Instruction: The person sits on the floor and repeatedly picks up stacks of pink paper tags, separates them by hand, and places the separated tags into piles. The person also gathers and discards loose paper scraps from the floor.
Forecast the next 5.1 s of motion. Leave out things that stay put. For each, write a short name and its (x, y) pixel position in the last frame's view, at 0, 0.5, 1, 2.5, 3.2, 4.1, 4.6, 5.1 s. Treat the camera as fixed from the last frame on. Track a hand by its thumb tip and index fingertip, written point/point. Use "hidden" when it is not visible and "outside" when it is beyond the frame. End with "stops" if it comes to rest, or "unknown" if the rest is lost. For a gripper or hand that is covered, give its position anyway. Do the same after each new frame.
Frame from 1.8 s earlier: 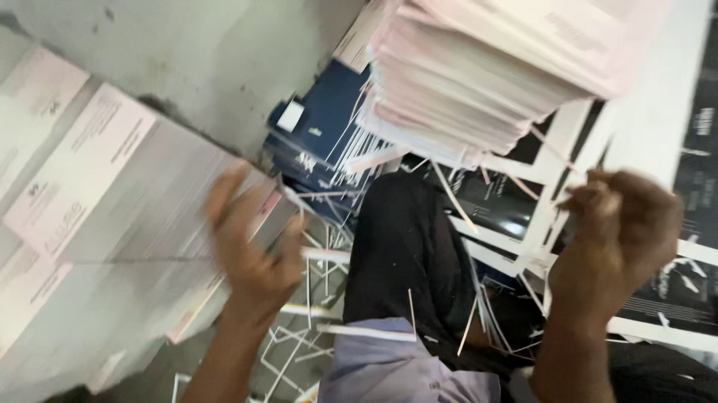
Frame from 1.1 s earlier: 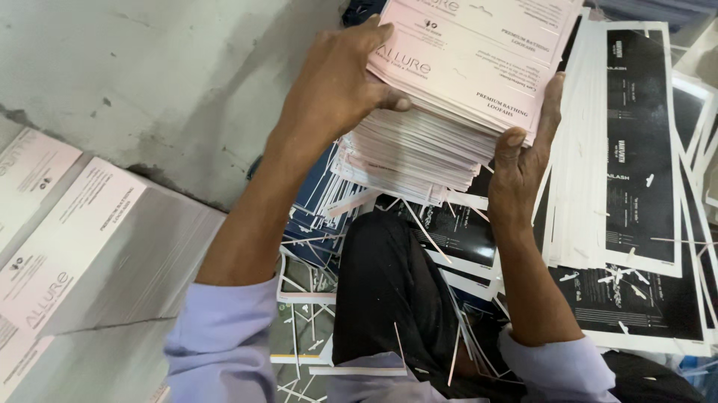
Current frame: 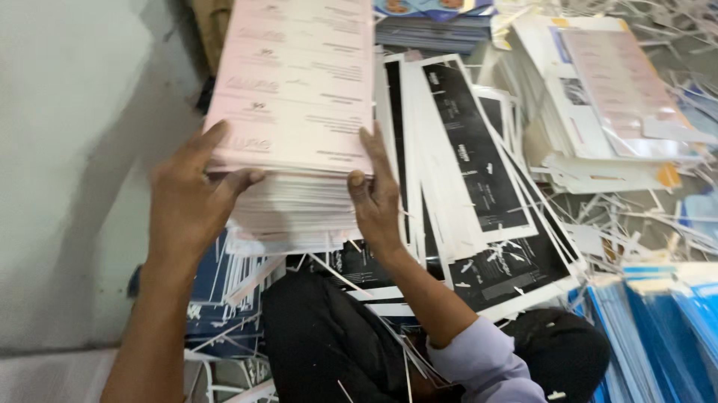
batch of pink die-cut tag sheets: (297, 67) (299, 69) (301, 111) (350, 100) (472, 199) (467, 211) (466, 220) (460, 218)
left hand: (263, 171)/(226, 123) (249, 155)/(215, 138) (252, 164)/(228, 142) (255, 116)/(249, 92) (257, 125)/(251, 123) (441, 128)/(438, 113) (440, 123)/(416, 136) (438, 119)/(424, 123)
right hand: (352, 171)/(361, 128) (375, 153)/(386, 132) (378, 160)/(377, 155) (411, 136)/(401, 126) (529, 268)/(520, 251) (534, 302)/(528, 294) (539, 274)/(520, 282) (533, 274)/(516, 277)

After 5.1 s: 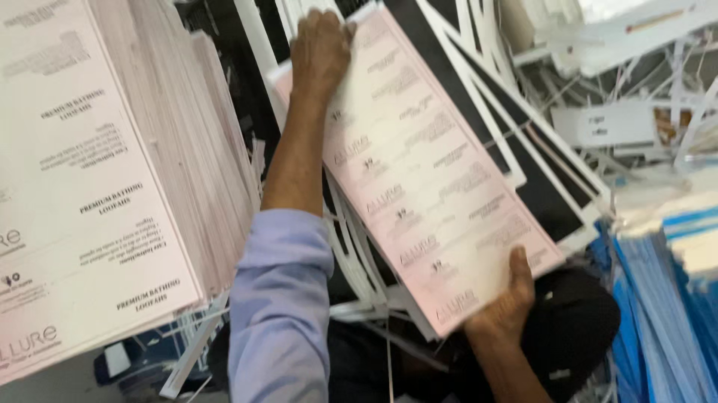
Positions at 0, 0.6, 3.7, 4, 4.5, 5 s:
batch of pink die-cut tag sheets: (417, 174) (442, 167) (420, 175) (432, 186) (434, 196) (435, 193)
bundle of pink paper tags: hidden hidden hidden hidden (477, 301) (474, 285)
left hand: (354, 22)/(340, 34) (366, 23)/(346, 21) (447, 116)/(419, 68) (457, 197)/(448, 146) (444, 186)/(437, 147) (458, 187)/(449, 147)
right hand: (517, 248)/(503, 234) (521, 261)/(547, 238) (476, 286)/(482, 264) (469, 291)/(469, 266) (464, 284)/(466, 260) (478, 284)/(458, 255)

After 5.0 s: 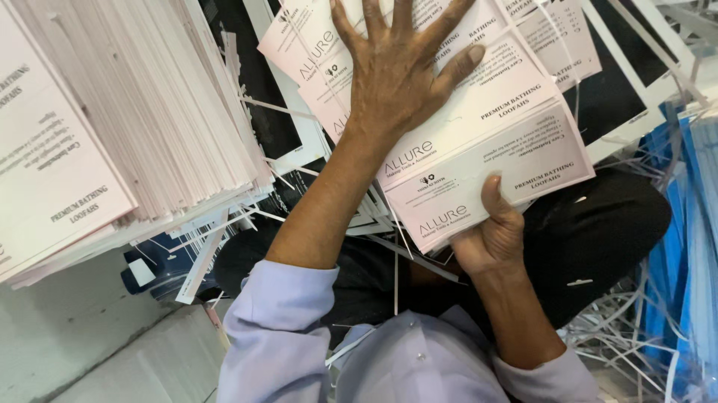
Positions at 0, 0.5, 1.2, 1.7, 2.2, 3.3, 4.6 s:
batch of pink die-cut tag sheets: (449, 73) (448, 60) (429, 45) (406, 38) (406, 38) (406, 38) (417, 40)
bundle of pink paper tags: (491, 182) (554, 252) (490, 178) (511, 171) (518, 155) (159, 234) (166, 265)
left hand: (478, 59)/(469, 2) (474, 56)/(464, 4) (483, 52)/(462, 18) (515, 182)/(502, 154) (510, 198)/(498, 177) (152, 238)/(155, 235) (431, 220)/(435, 223)
right hand: (495, 180)/(475, 150) (536, 229)/(529, 230) (507, 184)/(483, 153) (553, 174)/(511, 141) (540, 151)/(511, 129) (564, 143)/(554, 133) (483, 146)/(473, 132)

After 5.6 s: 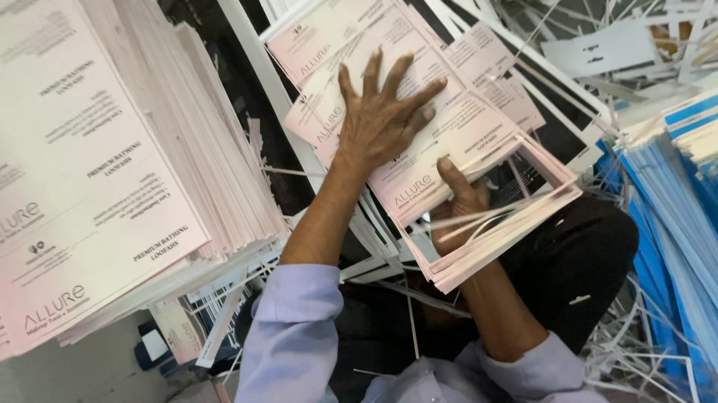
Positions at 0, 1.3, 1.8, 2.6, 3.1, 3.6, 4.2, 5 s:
batch of pink die-cut tag sheets: (409, 106) (422, 103) (408, 107) (410, 101) (406, 96) stops
bundle of pink paper tags: (449, 168) (460, 178) (500, 222) (483, 201) (467, 195) (466, 192) (460, 197) (458, 196)
left hand: (432, 114)/(440, 88) (434, 111)/(443, 88) (442, 116)/(451, 89) (443, 118)/(450, 95) (438, 113)/(433, 88) (444, 172)/(415, 182) (412, 164)/(393, 169) (400, 182)/(424, 125)
right hand: (442, 165)/(455, 143) (473, 180)/(447, 152) (513, 215)/(499, 206) (500, 217)/(488, 206) (479, 202)/(463, 177) (473, 201)/(453, 162) (482, 200)/(444, 165) (475, 200)/(443, 168)

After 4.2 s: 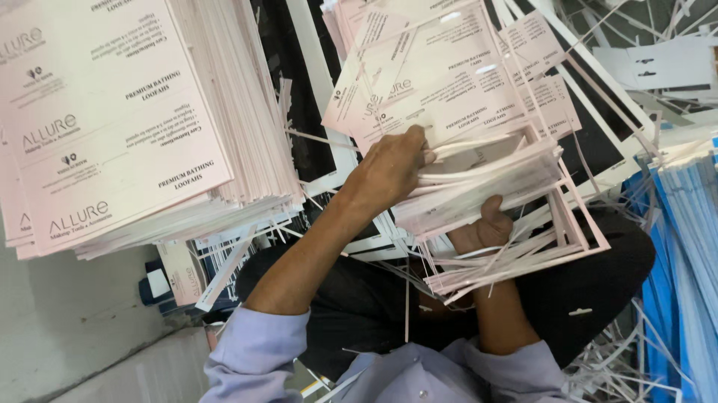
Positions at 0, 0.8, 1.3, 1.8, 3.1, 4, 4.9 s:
batch of pink die-cut tag sheets: (438, 78) (440, 80) (437, 80) (433, 78) (433, 78) (433, 78) (421, 89)
bundle of pink paper tags: (477, 193) (475, 193) (491, 184) (476, 189) (488, 179) (492, 178) (474, 201)
left hand: (435, 152)/(415, 154) (420, 169)/(454, 115) (412, 177)/(447, 119) (461, 140)/(461, 117) (503, 186)/(489, 163) (499, 185)/(492, 173) (485, 200)/(487, 196)
right hand: (499, 199)/(467, 160) (491, 198)/(465, 163) (507, 193)/(477, 165) (494, 195)/(476, 160) (521, 190)/(489, 170) (564, 140)/(552, 135) (478, 147)/(473, 106)

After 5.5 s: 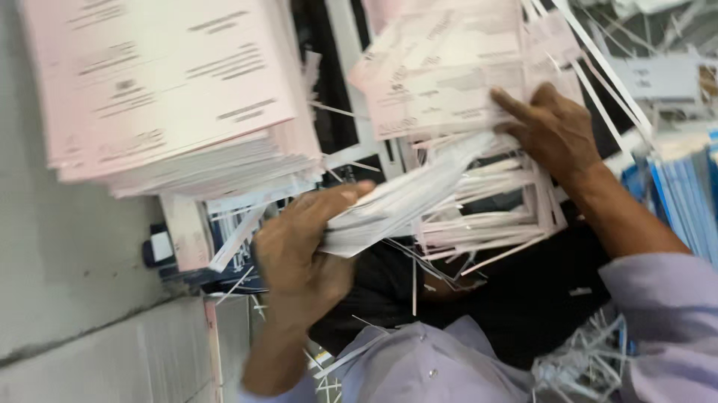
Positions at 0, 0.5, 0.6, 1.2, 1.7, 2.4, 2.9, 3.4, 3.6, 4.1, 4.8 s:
batch of pink die-cut tag sheets: (449, 67) (365, 127) (365, 127) (365, 127) (365, 127) (365, 127) (365, 127) (365, 127) (365, 127) (365, 127) hidden
bundle of pink paper tags: (409, 196) (179, 310) (213, 299) (273, 284) (252, 286) (398, 241) (456, 165) (453, 168) (452, 159) (445, 186) (230, 382)
left hand: (361, 235)/(343, 201) (156, 322)/(154, 282) (192, 307)/(191, 272) (258, 290)/(251, 267) (227, 303)/(228, 269) (340, 254)/(320, 232) (416, 178)/(402, 151) (423, 179)/(409, 158) (424, 178)/(409, 159) (418, 201)/(401, 180) outside/(182, 392)
right hand: (498, 133)/(492, 97) (430, 164)/(427, 124) (423, 192)/(420, 146) (346, 230)/(340, 236) (308, 329)/(314, 247) (433, 238)/(442, 225) (485, 178)/(514, 136) (475, 186)/(470, 137) (464, 183)/(450, 146) (479, 183)/(477, 175) (288, 368)/(280, 345)

